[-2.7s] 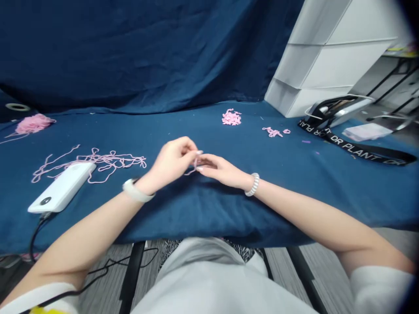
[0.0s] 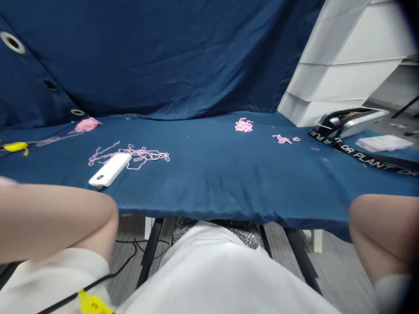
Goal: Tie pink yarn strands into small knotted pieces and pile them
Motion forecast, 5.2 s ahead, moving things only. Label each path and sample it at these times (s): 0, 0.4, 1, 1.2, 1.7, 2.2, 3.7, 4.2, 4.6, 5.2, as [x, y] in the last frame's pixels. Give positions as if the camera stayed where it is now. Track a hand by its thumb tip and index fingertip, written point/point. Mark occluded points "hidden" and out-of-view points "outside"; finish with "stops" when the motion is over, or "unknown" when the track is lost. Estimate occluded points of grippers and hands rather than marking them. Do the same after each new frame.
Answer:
short pink yarn strand: hidden [207, 152] [210, 163] [210, 165] [232, 151] [234, 150] [235, 151] [221, 160] [223, 164] [225, 167]

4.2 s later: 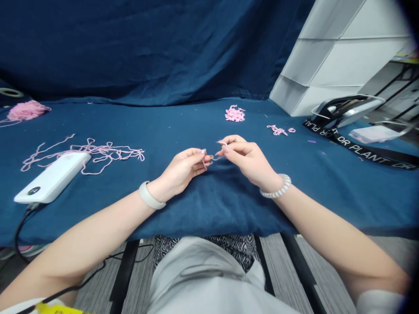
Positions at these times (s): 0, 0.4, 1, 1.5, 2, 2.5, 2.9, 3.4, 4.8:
short pink yarn strand: [211, 160] [213, 167] [217, 171] [216, 167] [215, 165] [214, 166] [213, 170] [208, 165] [204, 163]
left hand: [208, 152]/[205, 155] [217, 160]/[212, 158] [217, 160]/[215, 161] [218, 164]/[219, 165] [219, 162]/[219, 164] [220, 161]/[222, 163] [220, 161]/[221, 163] [211, 153]/[209, 155] [212, 154]/[209, 155]
right hand: [220, 150]/[218, 155] [213, 160]/[215, 160] [219, 158]/[222, 166] [218, 171]/[218, 180] [214, 161]/[218, 175] [213, 157]/[219, 177] [214, 157]/[220, 176] [210, 161]/[210, 176] [200, 167]/[200, 176]

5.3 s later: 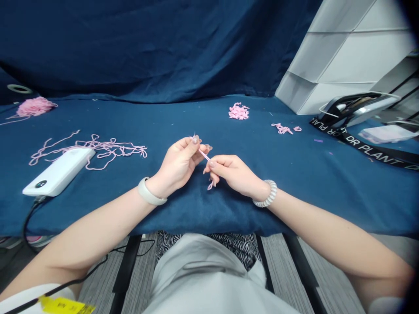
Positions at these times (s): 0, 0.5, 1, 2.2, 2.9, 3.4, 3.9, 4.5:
short pink yarn strand: [206, 157] [208, 166] [211, 167] [213, 170] [214, 174] [215, 177] [214, 176] [218, 173]
left hand: [203, 138]/[198, 147] [194, 134]/[194, 139] [208, 138]/[196, 147] [220, 157]/[213, 163] [221, 174]/[210, 162] [221, 182]/[223, 145] [220, 173]/[220, 139] [221, 183]/[218, 185]
right hand: [206, 163]/[206, 174] [213, 172]/[214, 182] [228, 169]/[227, 173] [220, 164]/[222, 166] [217, 169]/[218, 171] [215, 175]/[214, 168] [219, 168]/[216, 173] [221, 159]/[224, 171]

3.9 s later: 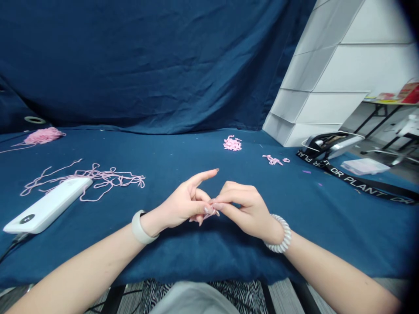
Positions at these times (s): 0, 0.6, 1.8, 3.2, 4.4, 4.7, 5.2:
short pink yarn strand: [211, 212] [215, 209] [218, 189] [211, 187] [213, 211] [215, 203] [216, 208]
left hand: [217, 209]/[216, 173] [218, 220]/[215, 221] [210, 196]/[213, 203] [208, 190]/[208, 185] [224, 219]/[214, 215] [221, 205]/[213, 203] [221, 209]/[211, 206]
right hand: [215, 204]/[213, 209] [218, 195]/[221, 206] [229, 174]/[229, 184] [218, 183]/[220, 192] [211, 206]/[213, 204] [223, 180]/[217, 201] [214, 200]/[220, 213]

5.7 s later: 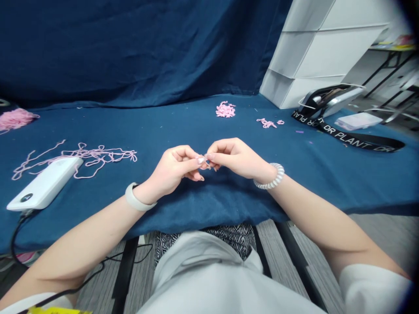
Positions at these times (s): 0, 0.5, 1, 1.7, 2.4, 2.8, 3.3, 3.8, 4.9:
short pink yarn strand: [204, 160] [203, 158] [200, 162] [204, 171] [202, 182] [200, 189] [197, 196] [196, 177] [204, 161]
left hand: [206, 161]/[198, 163] [206, 158]/[201, 161] [206, 160]/[198, 162] [210, 170]/[202, 169] [208, 180]/[204, 180] [199, 179]/[200, 174] [201, 177]/[201, 174] [204, 162]/[198, 168] [207, 164]/[205, 164]
right hand: [205, 159]/[209, 165] [208, 158]/[210, 165] [205, 168]/[203, 170] [208, 170]/[208, 172] [204, 180]/[207, 182] [202, 188]/[205, 188] [200, 196]/[201, 197] [200, 182]/[200, 184] [204, 159]/[211, 165]

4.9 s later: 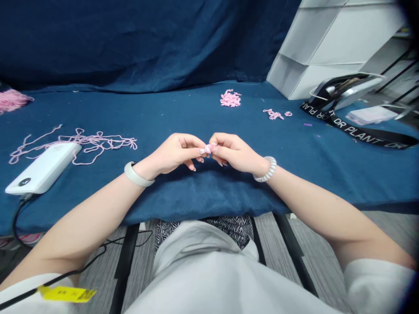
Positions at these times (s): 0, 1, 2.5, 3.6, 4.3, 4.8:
left hand: [211, 153]/[208, 153] [211, 156]/[206, 157] [204, 147]/[201, 150] [204, 151]/[203, 152] [208, 156]/[205, 157] [208, 150]/[202, 152]
right hand: [207, 148]/[214, 154] [205, 153]/[213, 158] [210, 139]/[217, 154] [202, 149]/[212, 157] [203, 155]/[217, 161] [207, 140]/[213, 153]

